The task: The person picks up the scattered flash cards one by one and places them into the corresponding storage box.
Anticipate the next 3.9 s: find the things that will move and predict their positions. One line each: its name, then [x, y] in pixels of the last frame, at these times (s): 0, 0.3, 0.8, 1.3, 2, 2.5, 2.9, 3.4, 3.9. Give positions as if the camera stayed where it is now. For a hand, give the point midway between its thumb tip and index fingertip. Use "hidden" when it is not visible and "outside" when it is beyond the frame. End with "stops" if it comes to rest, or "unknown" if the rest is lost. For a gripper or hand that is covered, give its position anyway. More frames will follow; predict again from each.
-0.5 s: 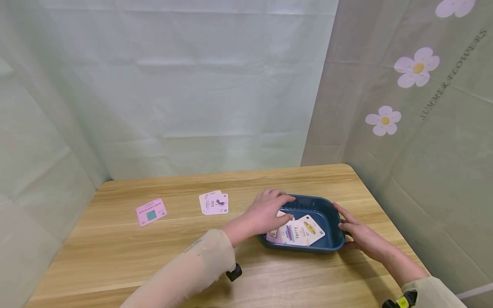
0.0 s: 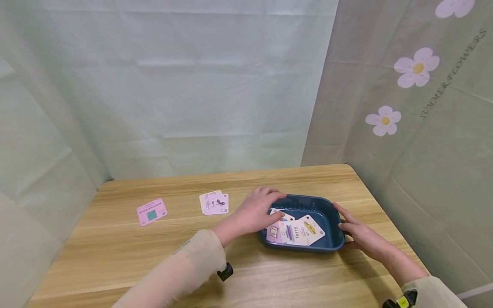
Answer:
left hand: [277, 205] [271, 203] [259, 201] [247, 199] [228, 198] [218, 198] [211, 199] [204, 201] [200, 203]

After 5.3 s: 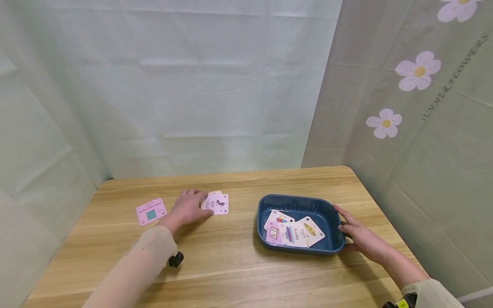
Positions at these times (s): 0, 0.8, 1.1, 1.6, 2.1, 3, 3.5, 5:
left hand: [201, 203] [201, 203] [201, 204] [199, 204] [197, 203] [197, 200] [195, 198] [191, 196]

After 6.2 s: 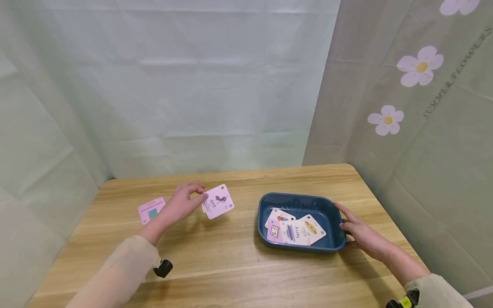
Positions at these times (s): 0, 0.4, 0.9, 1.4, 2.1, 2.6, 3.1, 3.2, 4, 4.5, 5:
pink ant flash card: [218, 201] [222, 202] [228, 200] [234, 200] [249, 200] [256, 200] [265, 200] [267, 200] [289, 207] [300, 216] [303, 225]
left hand: [197, 198] [202, 197] [207, 196] [213, 198] [228, 198] [236, 196] [245, 194] [247, 195] [270, 200] [282, 210] [287, 217]

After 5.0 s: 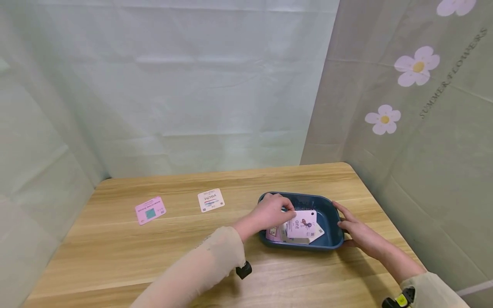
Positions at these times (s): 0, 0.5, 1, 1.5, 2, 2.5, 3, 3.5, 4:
pink ant flash card: [302, 223] [307, 228] [306, 230] [307, 234] stops
left hand: [287, 216] [293, 220] [293, 222] [292, 217] [294, 211] [289, 204] [277, 200] [260, 197] [246, 194]

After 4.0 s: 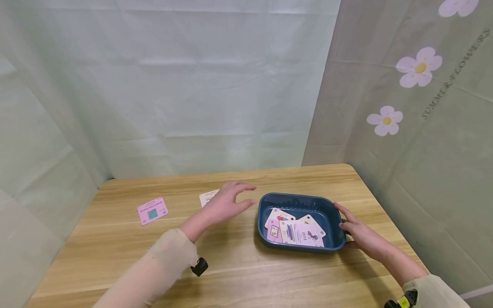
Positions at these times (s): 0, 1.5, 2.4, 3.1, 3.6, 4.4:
left hand: [247, 195] [204, 200] [196, 202] stops

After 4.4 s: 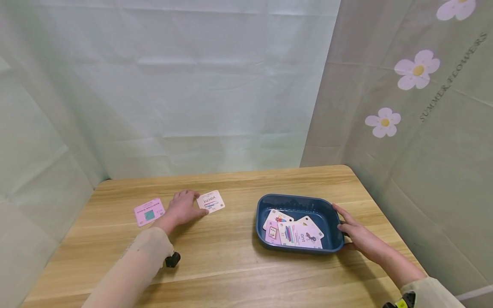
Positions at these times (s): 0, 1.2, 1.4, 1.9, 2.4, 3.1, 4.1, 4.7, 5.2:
cream yacht flash card: [211, 202] [209, 201] [209, 201] [209, 202] [208, 203] [208, 202] [210, 199] [215, 196] [220, 194]
left hand: [194, 204] [193, 202] [193, 202] [193, 203] [189, 201] [188, 201] [190, 197] [195, 193] [199, 193]

